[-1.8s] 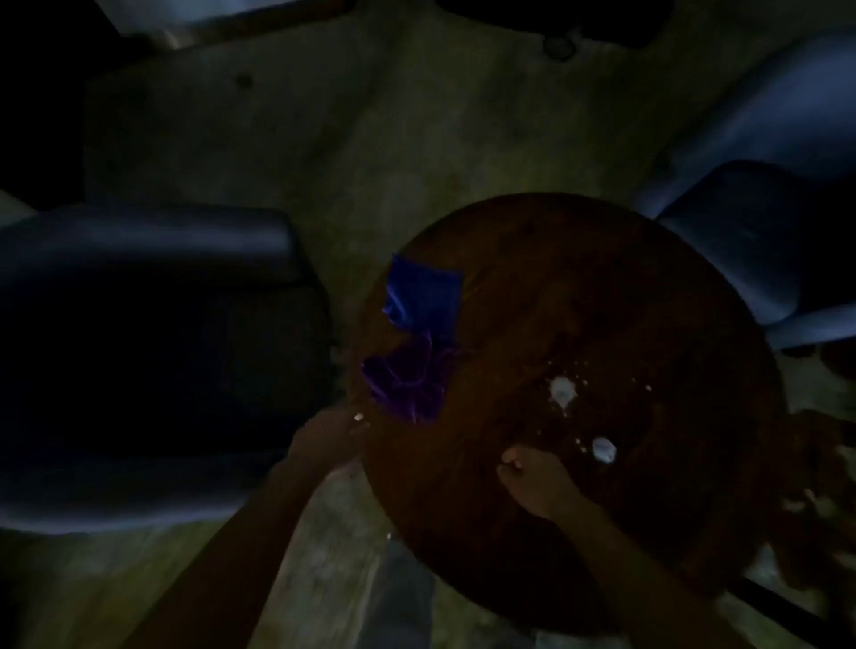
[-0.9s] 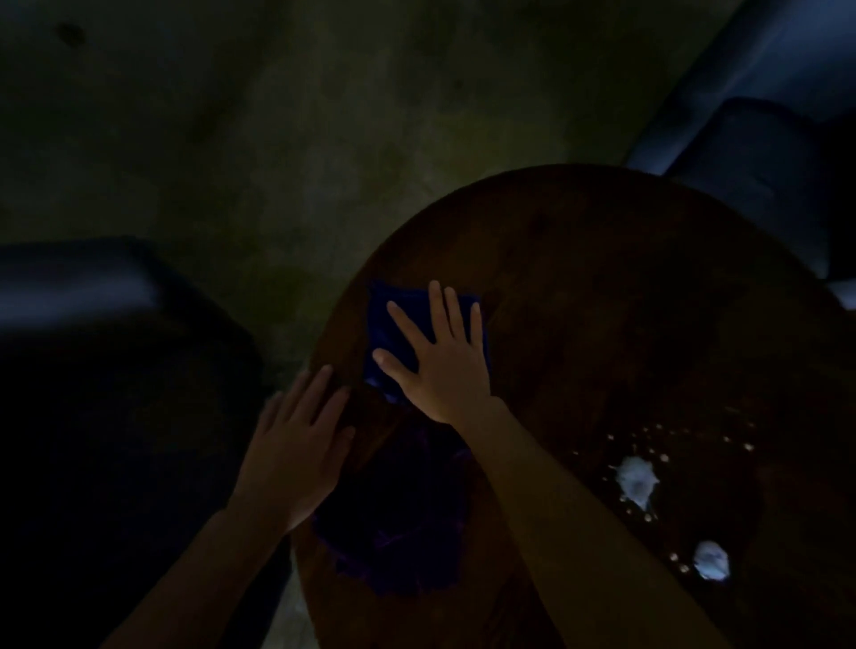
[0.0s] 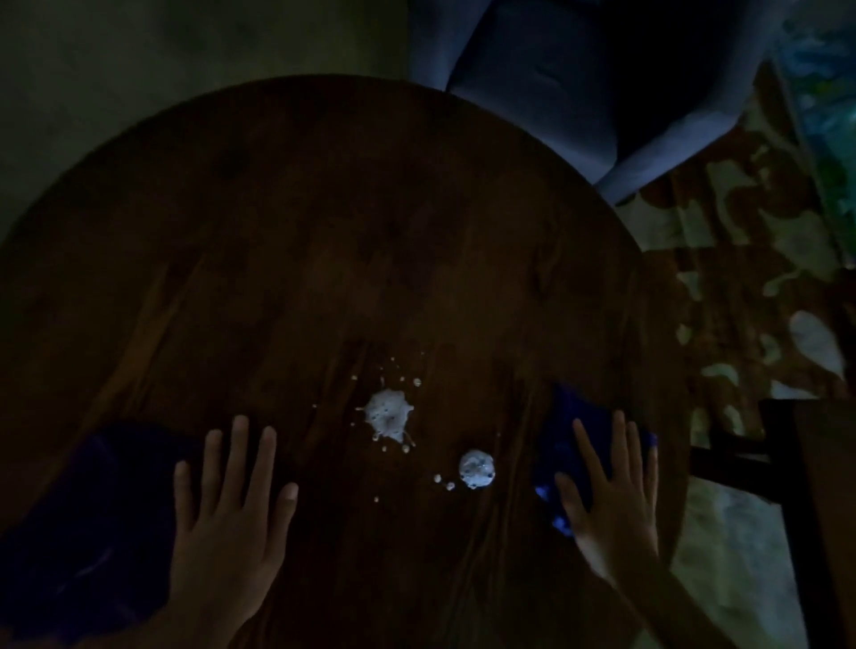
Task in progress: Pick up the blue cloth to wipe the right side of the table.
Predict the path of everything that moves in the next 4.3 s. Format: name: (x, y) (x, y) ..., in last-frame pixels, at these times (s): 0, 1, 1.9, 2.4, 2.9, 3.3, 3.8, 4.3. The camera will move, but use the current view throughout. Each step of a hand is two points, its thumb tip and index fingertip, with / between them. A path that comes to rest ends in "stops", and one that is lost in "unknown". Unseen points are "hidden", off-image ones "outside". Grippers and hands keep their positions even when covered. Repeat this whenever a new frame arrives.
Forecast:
blue cloth: (594, 462) (549, 590) (549, 402) (546, 479) (577, 531) (538, 625) (586, 633) (622, 563)
right hand: (564, 468)/(581, 424) (491, 606)/(509, 546) (517, 390)/(530, 347) (545, 497)/(514, 447) (565, 546)/(540, 491) (510, 642)/(491, 576) (546, 624)/(546, 560) (583, 539)/(593, 483)

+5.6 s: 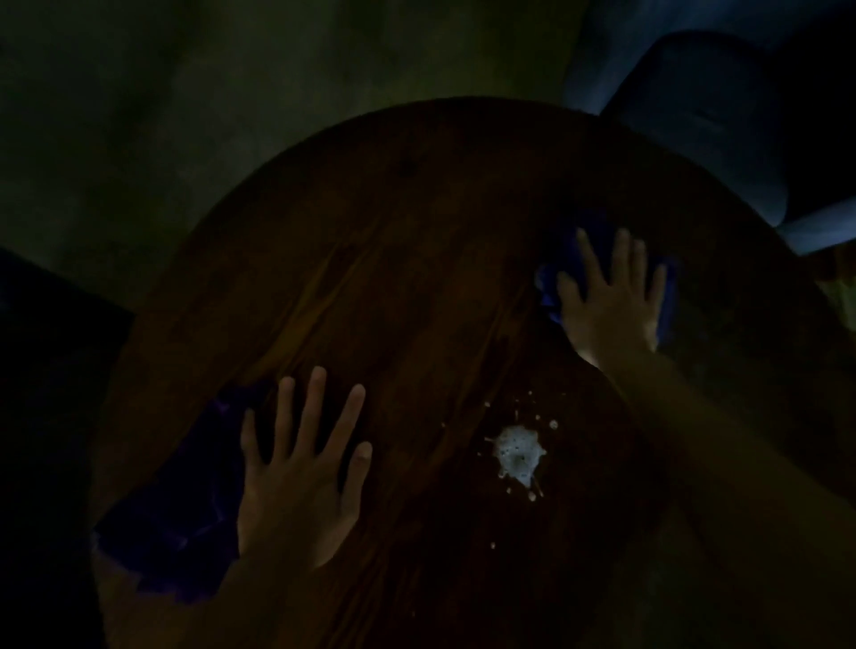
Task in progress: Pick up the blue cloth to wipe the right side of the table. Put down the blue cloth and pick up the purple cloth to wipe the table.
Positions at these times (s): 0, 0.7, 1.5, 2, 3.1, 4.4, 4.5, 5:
blue cloth: (606, 278) (396, 604) (494, 574) (620, 295) (712, 646) (634, 373) (602, 345) (236, 311)
left hand: (362, 443)/(350, 386) (319, 435)/(312, 388) (337, 438)/(326, 391) (353, 441)/(332, 391) (421, 631)/(397, 545) (379, 611)/(364, 536) (382, 614)/(364, 539) (387, 618)/(369, 537)
right hand: (566, 273)/(589, 230) (440, 632)/(373, 618) (443, 615)/(455, 534) (590, 297)/(604, 251) outside/(683, 613) (594, 395)/(608, 337) (550, 349)/(578, 301) (186, 340)/(187, 284)

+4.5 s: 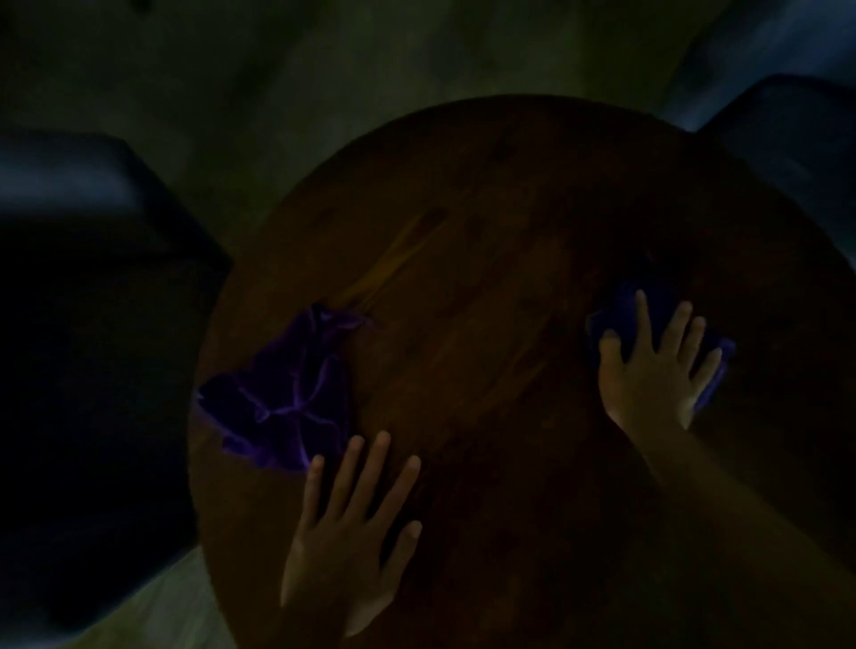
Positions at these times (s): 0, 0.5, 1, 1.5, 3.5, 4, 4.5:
blue cloth: (658, 341) (337, 245) (325, 250) stops
purple cloth: (285, 397) (285, 397) (280, 391) (596, 280) (810, 455) outside outside
left hand: (413, 525)/(407, 460) (416, 530)/(411, 461) (419, 538)/(418, 465) (387, 448)/(376, 389) (509, 453)/(505, 398) (515, 458)/(511, 402) (516, 466)/(509, 406)
right hand: (609, 332)/(644, 295) (295, 258)/(304, 214) (254, 448)/(253, 382) (555, 270)/(567, 246) (734, 459)/(731, 427) outside outside/(848, 539)

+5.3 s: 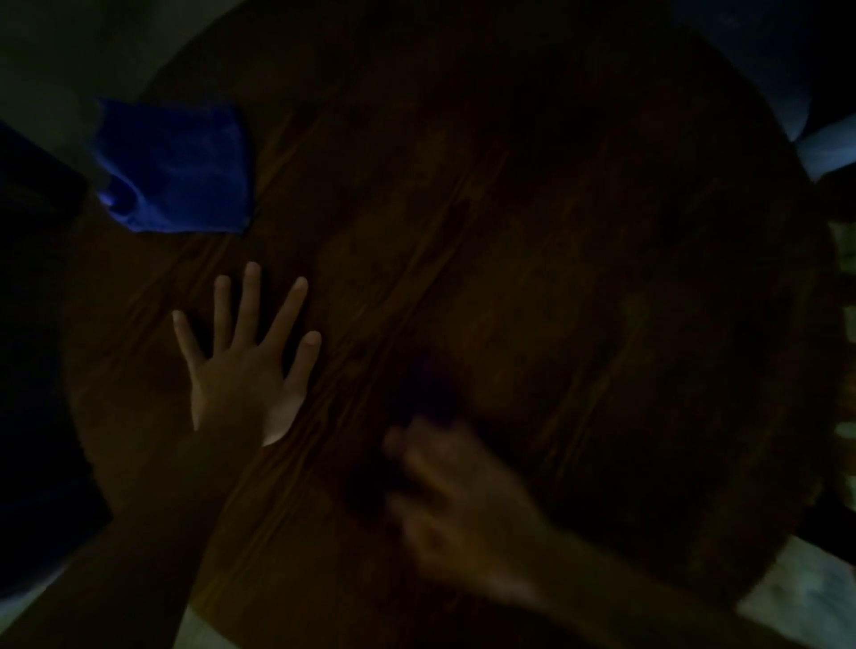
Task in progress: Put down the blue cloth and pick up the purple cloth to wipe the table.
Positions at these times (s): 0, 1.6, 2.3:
purple cloth: (408, 435) (779, 358) (176, 311)
left hand: (311, 332)/(295, 278) (258, 359)/(248, 304) (162, 480)/(153, 427)
right hand: (421, 464)/(408, 439) (731, 338)/(757, 321) (139, 365)/(143, 322)

